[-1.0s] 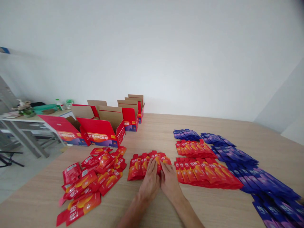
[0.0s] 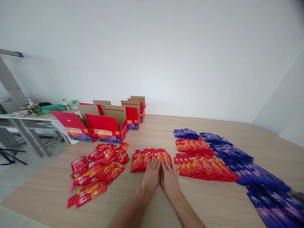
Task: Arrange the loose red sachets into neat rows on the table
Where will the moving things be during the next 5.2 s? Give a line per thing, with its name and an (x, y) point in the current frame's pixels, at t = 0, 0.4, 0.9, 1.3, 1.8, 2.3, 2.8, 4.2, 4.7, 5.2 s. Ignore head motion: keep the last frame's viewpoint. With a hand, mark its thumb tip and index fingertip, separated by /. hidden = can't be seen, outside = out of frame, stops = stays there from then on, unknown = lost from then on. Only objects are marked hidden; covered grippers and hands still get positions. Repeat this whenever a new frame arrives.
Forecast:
red sachet: (115, 174) (115, 174) (115, 174) (118, 173) (121, 172) (121, 173) (136, 161) (151, 158) hidden hidden
red sachet: hidden hidden hidden hidden hidden hidden (116, 177) (116, 177) (112, 179) (126, 171)
left hand: (157, 171)/(161, 161) (157, 170)/(159, 161) (129, 170)/(133, 160) (110, 175)/(110, 169) (112, 172)/(110, 171) (109, 170)/(108, 165) (129, 163)/(130, 158) (149, 170)/(151, 159) (124, 172)/(125, 164) (125, 169)/(122, 161)
right hand: (165, 171)/(160, 162) (163, 171)/(160, 161) (139, 169)/(136, 159) (129, 176)/(124, 167) (125, 180)/(121, 174) (126, 179)/(121, 174) (136, 173)/(137, 162) (158, 168)/(153, 160) (151, 171)/(146, 162) (137, 175)/(132, 171)

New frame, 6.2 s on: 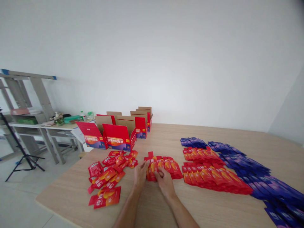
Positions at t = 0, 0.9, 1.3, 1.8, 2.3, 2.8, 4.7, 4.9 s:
red sachet: (107, 198) (107, 198) (107, 198) (107, 198) (107, 198) (100, 202) (157, 166) (165, 163)
left hand: (149, 162)/(150, 163) (147, 173)/(150, 167) (147, 173)/(149, 168) (145, 176)/(150, 167) (143, 178)/(146, 167) (122, 191)/(121, 181) (156, 173)/(154, 164) (163, 170)/(163, 163)
right hand: (155, 170)/(155, 169) (154, 171)/(153, 166) (154, 173)/(152, 168) (161, 176)/(155, 168) (156, 176)/(152, 168) (140, 186)/(134, 181) (163, 171)/(162, 166) (170, 171)/(168, 164)

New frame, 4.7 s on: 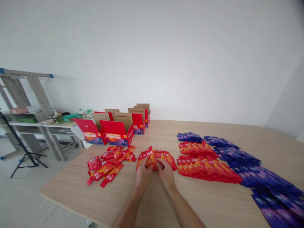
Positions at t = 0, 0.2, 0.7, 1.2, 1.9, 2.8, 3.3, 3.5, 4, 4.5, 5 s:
red sachet: (152, 159) (159, 155) (164, 158) (161, 157) hidden hidden hidden hidden hidden hidden hidden
red sachet: (112, 174) (112, 174) (112, 174) (112, 174) (112, 174) (111, 172) (138, 165) (141, 165) (148, 165) (153, 158) (158, 160)
left hand: (151, 165)/(150, 157) (158, 163)/(159, 156) (162, 163)/(164, 158) (160, 164)/(161, 158) (124, 170)/(126, 161) (116, 171)/(120, 163) (132, 169)/(137, 162) (133, 161)/(134, 157) (146, 154)/(146, 157) (151, 163)/(152, 154) (150, 161)/(153, 155)
right hand: (158, 163)/(157, 159) (165, 163)/(163, 157) (168, 162)/(165, 159) (166, 163)/(165, 159) (145, 169)/(141, 164) (131, 173)/(129, 168) (141, 165)/(142, 166) (144, 168)/(146, 167) (149, 169)/(150, 168) (155, 161)/(157, 157) (166, 164)/(164, 156)

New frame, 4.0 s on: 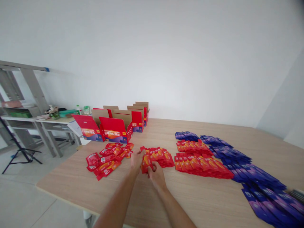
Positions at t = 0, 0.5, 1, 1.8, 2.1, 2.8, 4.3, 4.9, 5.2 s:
red sachet: (146, 161) (151, 155) (156, 157) hidden hidden hidden hidden hidden hidden
row of red sachets: (158, 157) (158, 157) (155, 156) (155, 156) (155, 156) (156, 150) (161, 142) stops
left hand: (145, 151)/(145, 153) (149, 160)/(151, 151) (149, 158)/(152, 152) (150, 167)/(151, 154) (150, 166)/(151, 154) (152, 158)/(152, 147) (159, 149)/(159, 139) (145, 155)/(144, 146) (130, 158)/(129, 152)
right hand: (148, 165)/(149, 163) (154, 157)/(155, 153) (164, 160)/(162, 153) (160, 168)/(161, 152) (160, 168)/(161, 152) (160, 159)/(162, 147) (163, 149)/(166, 139) (155, 153)/(155, 147) (152, 161)/(150, 156)

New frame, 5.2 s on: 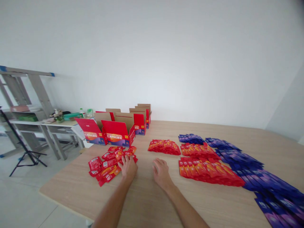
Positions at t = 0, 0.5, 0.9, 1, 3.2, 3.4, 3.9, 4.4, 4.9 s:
red sachet: hidden (132, 163) (139, 162) (141, 162) (170, 160) (170, 160) (169, 163) (170, 160) (170, 160)
red sachet: hidden hidden hidden hidden (141, 161) (141, 161) (142, 161) (149, 164) hidden
left hand: (132, 163)/(131, 157) (135, 163)/(133, 159) (138, 165)/(139, 163) (139, 165)/(140, 162) (166, 169)/(169, 168) (166, 170)/(170, 171) (146, 164)/(146, 158) (152, 167)/(147, 160) unknown
right hand: (155, 167)/(153, 161) (159, 175)/(155, 171) (160, 174)/(156, 171) (160, 174)/(155, 171) (169, 176)/(168, 167) (169, 177)/(166, 167) (168, 177)/(164, 169) (171, 181)/(166, 169) (171, 177)/(166, 168)

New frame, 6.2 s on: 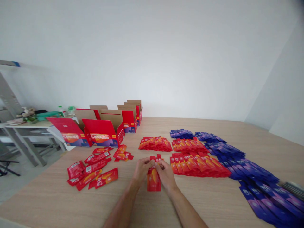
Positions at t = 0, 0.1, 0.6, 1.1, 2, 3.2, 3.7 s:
red sachet: (154, 177) (155, 174) (156, 166) (161, 166) (165, 167) stops
red sachet: (152, 177) (153, 175) (153, 166) (151, 163) (154, 165) (154, 162) (154, 162)
red sachet: (123, 156) (123, 156) (123, 156) (123, 156) (123, 156) (125, 158) (138, 166)
left hand: (154, 160)/(154, 165) (154, 160)/(154, 165) (153, 159)/(153, 163) (152, 162)/(148, 155) (154, 175)/(159, 167) (134, 164)/(132, 157) (135, 166)/(135, 161)
right hand: (155, 163)/(155, 167) (158, 161)/(157, 165) (157, 161)/(159, 168) (166, 162)/(163, 157) (161, 174)/(157, 165) (150, 172)/(147, 167) (151, 174)/(147, 168)

